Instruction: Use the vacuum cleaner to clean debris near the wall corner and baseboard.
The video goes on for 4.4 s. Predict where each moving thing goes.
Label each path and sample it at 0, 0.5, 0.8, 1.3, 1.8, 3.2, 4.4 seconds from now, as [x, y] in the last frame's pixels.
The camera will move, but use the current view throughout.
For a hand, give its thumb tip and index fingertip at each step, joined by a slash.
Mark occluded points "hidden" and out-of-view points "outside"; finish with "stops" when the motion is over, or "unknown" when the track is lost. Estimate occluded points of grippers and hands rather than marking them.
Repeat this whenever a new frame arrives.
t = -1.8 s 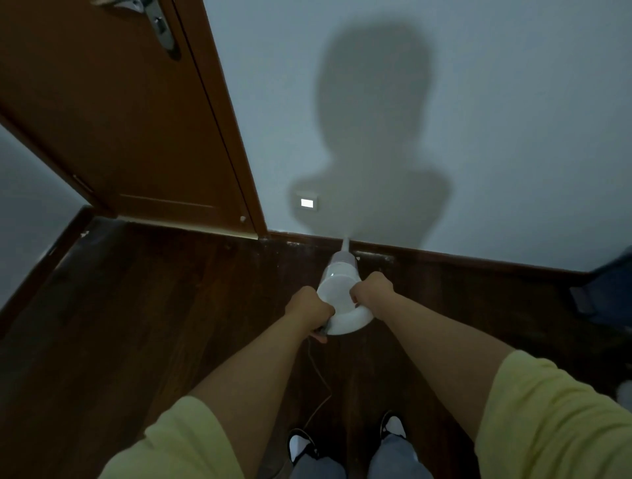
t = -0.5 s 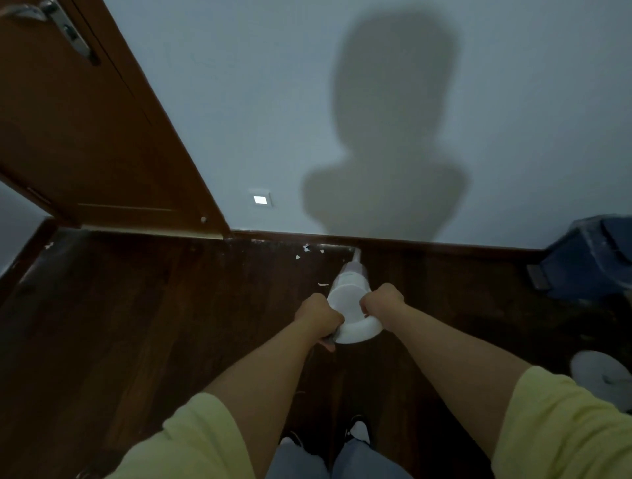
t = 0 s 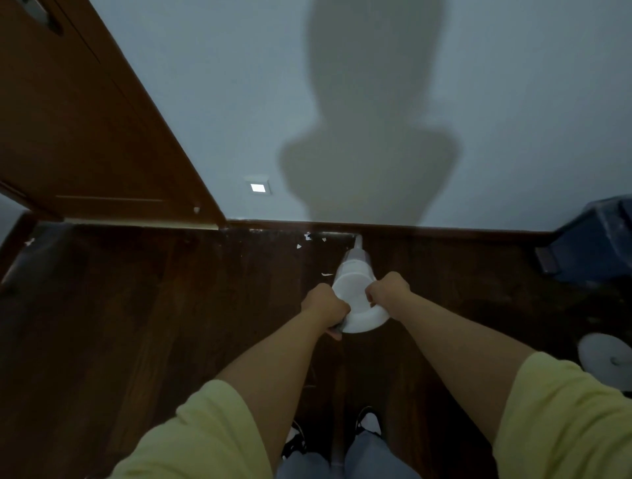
white corded vacuum cleaner: [354, 288] [345, 290] [339, 292] [348, 294] [331, 302] [368, 285] [229, 419]
left hand: [344, 311]/[333, 301] [333, 310]/[323, 304] [326, 315]/[317, 306] [335, 318]/[328, 309] [316, 324]/[308, 314] [353, 306]/[344, 298] [197, 462]/[197, 429]
right hand: [371, 293]/[379, 286] [360, 295]/[369, 288] [355, 299]/[363, 291] [364, 301]/[373, 294] [348, 309]/[357, 303] [383, 291]/[389, 285] [247, 429]/[266, 410]

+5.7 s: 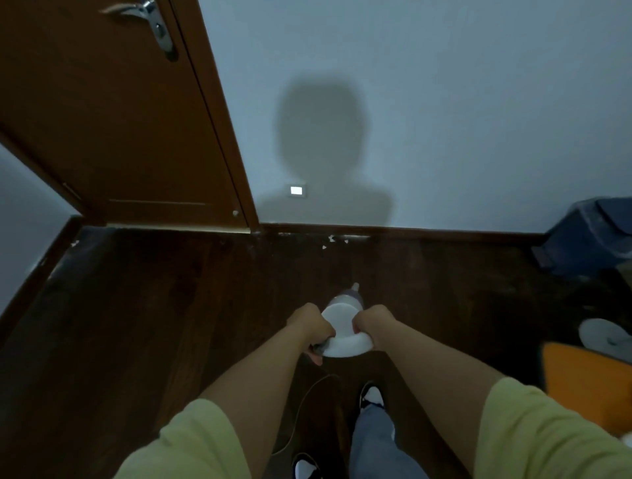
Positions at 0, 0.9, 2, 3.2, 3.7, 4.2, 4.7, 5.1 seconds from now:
white corded vacuum cleaner: [343, 320] [360, 223] [373, 218] [342, 222] [331, 221] [307, 224] [278, 225] [256, 225]
left hand: [329, 334]/[316, 322] [353, 232]/[343, 233] [365, 225]/[355, 226] [333, 229]/[324, 230] [322, 229]/[313, 229] [299, 232]/[290, 232] [267, 233]/[259, 235] [246, 233]/[239, 232]
right hand: [355, 327]/[365, 322] [371, 227]/[377, 227] [383, 221]/[389, 223] [352, 224]/[359, 226] [342, 224]/[349, 225] [317, 226]/[326, 225] [289, 224]/[298, 224] [266, 226]/[277, 225]

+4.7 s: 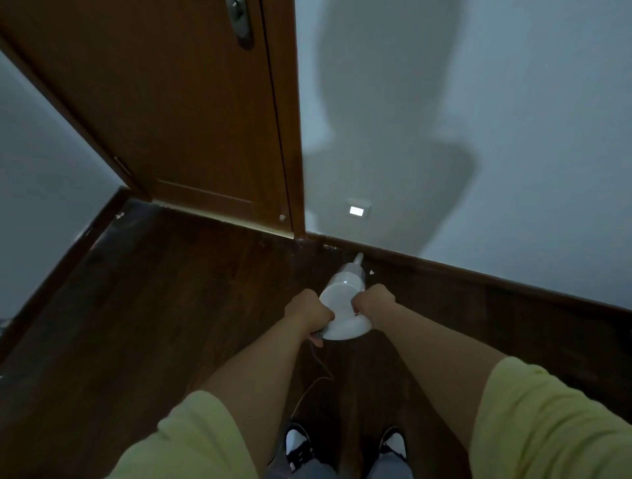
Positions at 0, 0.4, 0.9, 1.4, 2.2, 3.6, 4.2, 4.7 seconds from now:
white corded vacuum cleaner: [343, 299] [315, 294] [296, 291] [317, 283] [349, 300] [287, 289] [267, 301] [277, 316]
left hand: [329, 317]/[316, 308] [302, 312]/[292, 300] [282, 310]/[274, 298] [309, 305]/[298, 294] [337, 318]/[325, 305] [275, 308]/[267, 301] [255, 321]/[247, 326] [262, 339]/[254, 327]
right hand: [356, 301]/[366, 297] [327, 299]/[340, 293] [310, 293]/[321, 287] [332, 292]/[340, 284] [362, 309]/[372, 301] [300, 296]/[313, 285] [279, 305]/[295, 293] [288, 325]/[305, 311]

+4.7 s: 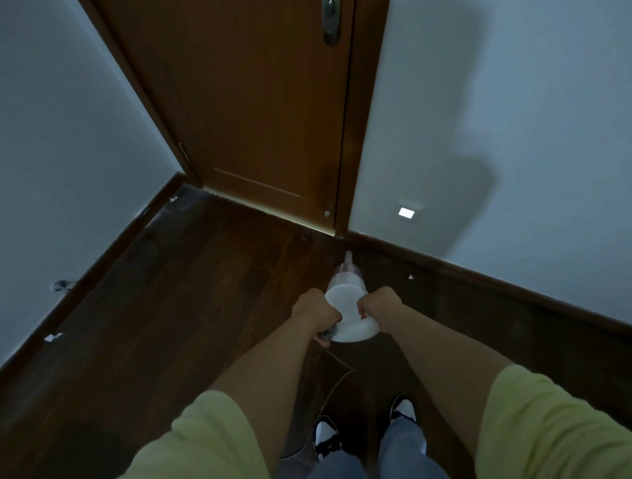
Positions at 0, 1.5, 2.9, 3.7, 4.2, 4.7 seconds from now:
white corded vacuum cleaner: [347, 299] [524, 365] [485, 309] [527, 309] [483, 296] [424, 282]
left hand: [335, 318]/[324, 307] [522, 391]/[496, 370] [478, 324]/[457, 306] [520, 320]/[499, 305] [470, 305]/[452, 292] [409, 291]/[393, 279]
right hand: [357, 309]/[370, 299] [540, 381]/[540, 369] [500, 319]/[503, 314] [543, 320]/[551, 316] [498, 305]/[509, 301] [439, 289]/[449, 287]

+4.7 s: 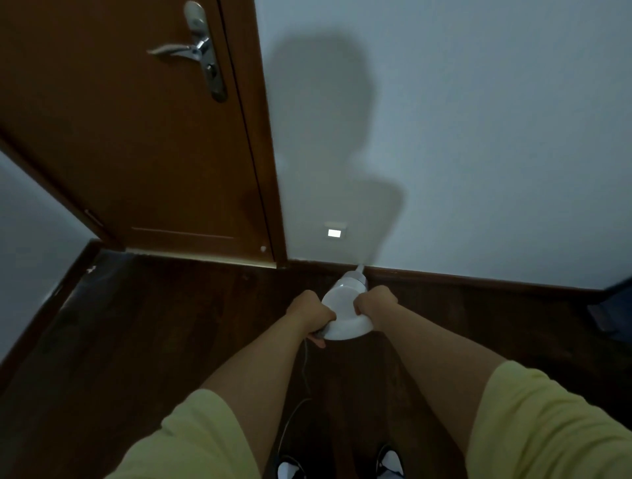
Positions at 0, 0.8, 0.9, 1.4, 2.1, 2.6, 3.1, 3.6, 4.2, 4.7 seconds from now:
white corded vacuum cleaner: [345, 303] [283, 302] [276, 302] [256, 302] [243, 301] [264, 301] [316, 309] [247, 326] [160, 310] [137, 308]
left hand: [331, 316]/[317, 307] [267, 318]/[258, 311] [260, 318]/[251, 312] [239, 317]/[231, 313] [226, 319]/[221, 316] [249, 320]/[240, 310] [307, 331]/[294, 323] [236, 343]/[227, 345] [137, 328]/[138, 327] [113, 330]/[105, 335]
right hand: [358, 305]/[369, 300] [295, 300]/[308, 294] [290, 300]/[303, 295] [271, 298]/[284, 293] [256, 298]/[270, 290] [279, 299]/[291, 291] [329, 308]/[337, 298] [259, 325]/[274, 309] [172, 310]/[194, 299] [158, 303]/[182, 290]

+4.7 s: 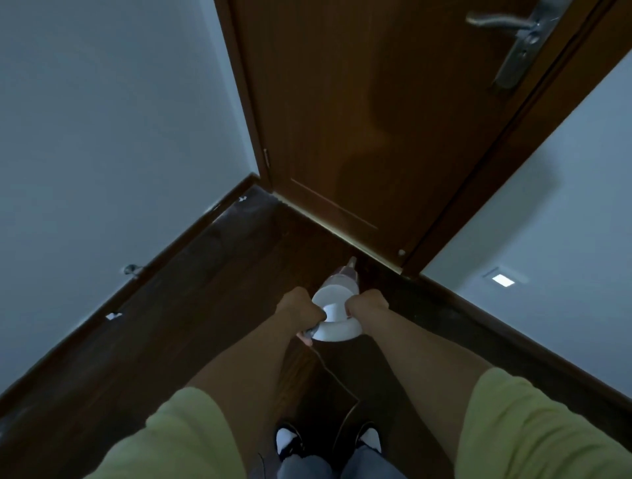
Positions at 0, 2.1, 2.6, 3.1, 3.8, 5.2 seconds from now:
white corded vacuum cleaner: [336, 302] [228, 165] [231, 159] [233, 151] [223, 166] [200, 191]
left hand: [315, 317]/[314, 325] [219, 171]/[216, 182] [228, 168]/[225, 179] [230, 161]/[228, 171] [219, 176]/[218, 186] [194, 201]/[192, 211]
right hand: [352, 304]/[371, 296] [241, 165]/[251, 164] [240, 157]/[249, 159] [244, 149]/[251, 152] [235, 163]/[241, 164] [212, 189]/[219, 188]

